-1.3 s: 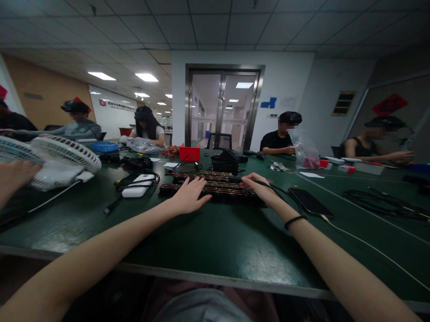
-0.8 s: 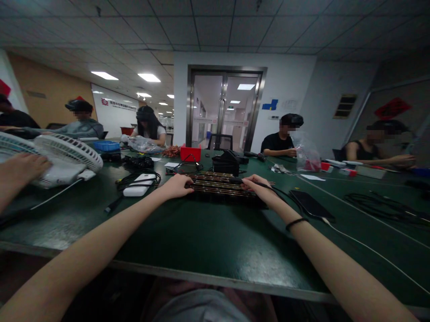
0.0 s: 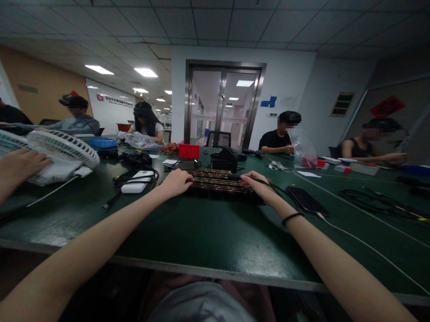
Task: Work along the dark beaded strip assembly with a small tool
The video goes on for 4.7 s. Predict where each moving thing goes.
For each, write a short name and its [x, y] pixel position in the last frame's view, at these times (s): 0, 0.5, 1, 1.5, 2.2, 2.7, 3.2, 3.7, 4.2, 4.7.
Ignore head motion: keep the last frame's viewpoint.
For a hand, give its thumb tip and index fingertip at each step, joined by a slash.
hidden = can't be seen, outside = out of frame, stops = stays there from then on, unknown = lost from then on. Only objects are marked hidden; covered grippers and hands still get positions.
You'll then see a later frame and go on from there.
small black corded pen-like tool: [245, 178] [252, 173] [249, 176] [251, 176] [252, 176] [252, 176] [252, 176] [247, 178] [246, 181] [245, 182]
left hand: [191, 183]/[193, 183] [210, 199]/[208, 184] [209, 200]/[207, 186] [209, 199]/[207, 186] [213, 202]/[206, 185] [213, 199]/[206, 182] [213, 199]/[207, 185] [213, 200]/[208, 186] [212, 199]/[205, 180] [210, 197]/[200, 180]
right hand: [240, 176]/[242, 179] [249, 169]/[249, 172] [247, 172]/[247, 176] [246, 173]/[247, 177] [246, 174]/[249, 179] [248, 175]/[249, 180] [248, 175]/[249, 180] [244, 178]/[247, 181] [242, 182]/[240, 180] [242, 182]/[241, 184]

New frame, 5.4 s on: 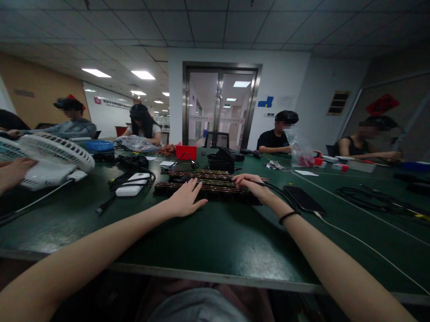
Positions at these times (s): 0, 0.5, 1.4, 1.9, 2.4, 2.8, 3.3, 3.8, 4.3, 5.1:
right hand: [237, 182]/[237, 184] [237, 182]/[237, 185] [238, 183]/[237, 185] [239, 184]/[237, 185] [239, 184]/[236, 184] [237, 182]/[237, 183] [241, 178]/[240, 176] stops

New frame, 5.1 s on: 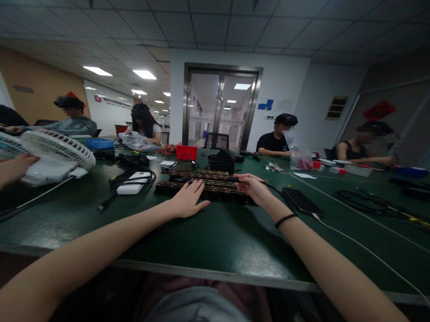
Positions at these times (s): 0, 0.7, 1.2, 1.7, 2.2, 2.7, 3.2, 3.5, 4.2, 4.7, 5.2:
small black corded pen-like tool: [242, 179] [242, 179] [242, 179] [241, 180] [241, 180] [242, 180] [242, 180] [242, 180] [243, 180] [252, 174] [245, 178]
left hand: [210, 202]/[204, 185] [210, 200]/[203, 183] [206, 196]/[194, 180] [208, 199]/[198, 182] [210, 201]/[203, 184] stops
right hand: [238, 181]/[239, 177] [241, 180]/[241, 174] [241, 179]/[241, 175] [241, 179]/[241, 175] [241, 180]/[241, 175] [241, 179]/[240, 175] [241, 179]/[241, 175] [241, 179]/[241, 175] [240, 178]/[242, 175] [251, 173]/[253, 170] [240, 173]/[246, 174]

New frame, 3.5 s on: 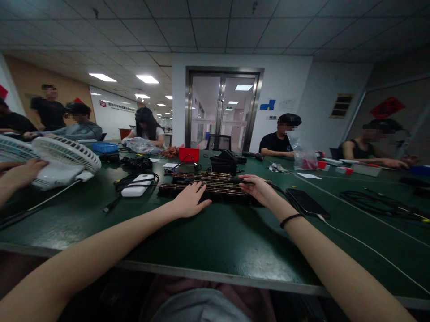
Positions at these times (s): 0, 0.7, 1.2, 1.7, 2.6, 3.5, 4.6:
small black corded pen-like tool: [245, 181] [245, 181] [255, 175] [247, 179] stops
right hand: [244, 180]/[244, 176] [242, 179]/[244, 177] [253, 173]/[255, 171] [243, 174]/[248, 175] [243, 178]/[247, 177] stops

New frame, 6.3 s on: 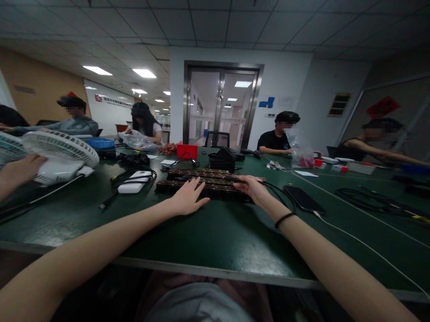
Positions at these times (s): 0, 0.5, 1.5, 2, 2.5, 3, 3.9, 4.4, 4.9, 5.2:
small black corded pen-like tool: [243, 181] [243, 180] [243, 180] [244, 179] [249, 174] stops
right hand: [237, 178]/[240, 176] [235, 177]/[239, 177] [234, 177]/[239, 177] [236, 176]/[240, 179] [242, 171]/[245, 171] [242, 170]/[245, 173] [243, 168]/[245, 170] [242, 170]/[245, 172] stops

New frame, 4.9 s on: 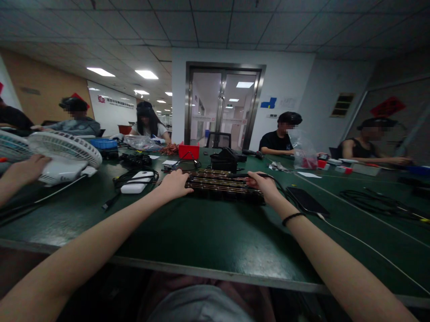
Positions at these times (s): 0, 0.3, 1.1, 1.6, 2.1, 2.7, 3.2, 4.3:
left hand: [192, 190]/[187, 178] [186, 190]/[187, 181] [188, 183]/[188, 182] [189, 185]/[188, 182] [187, 191]/[187, 183] [194, 192]/[191, 181] stops

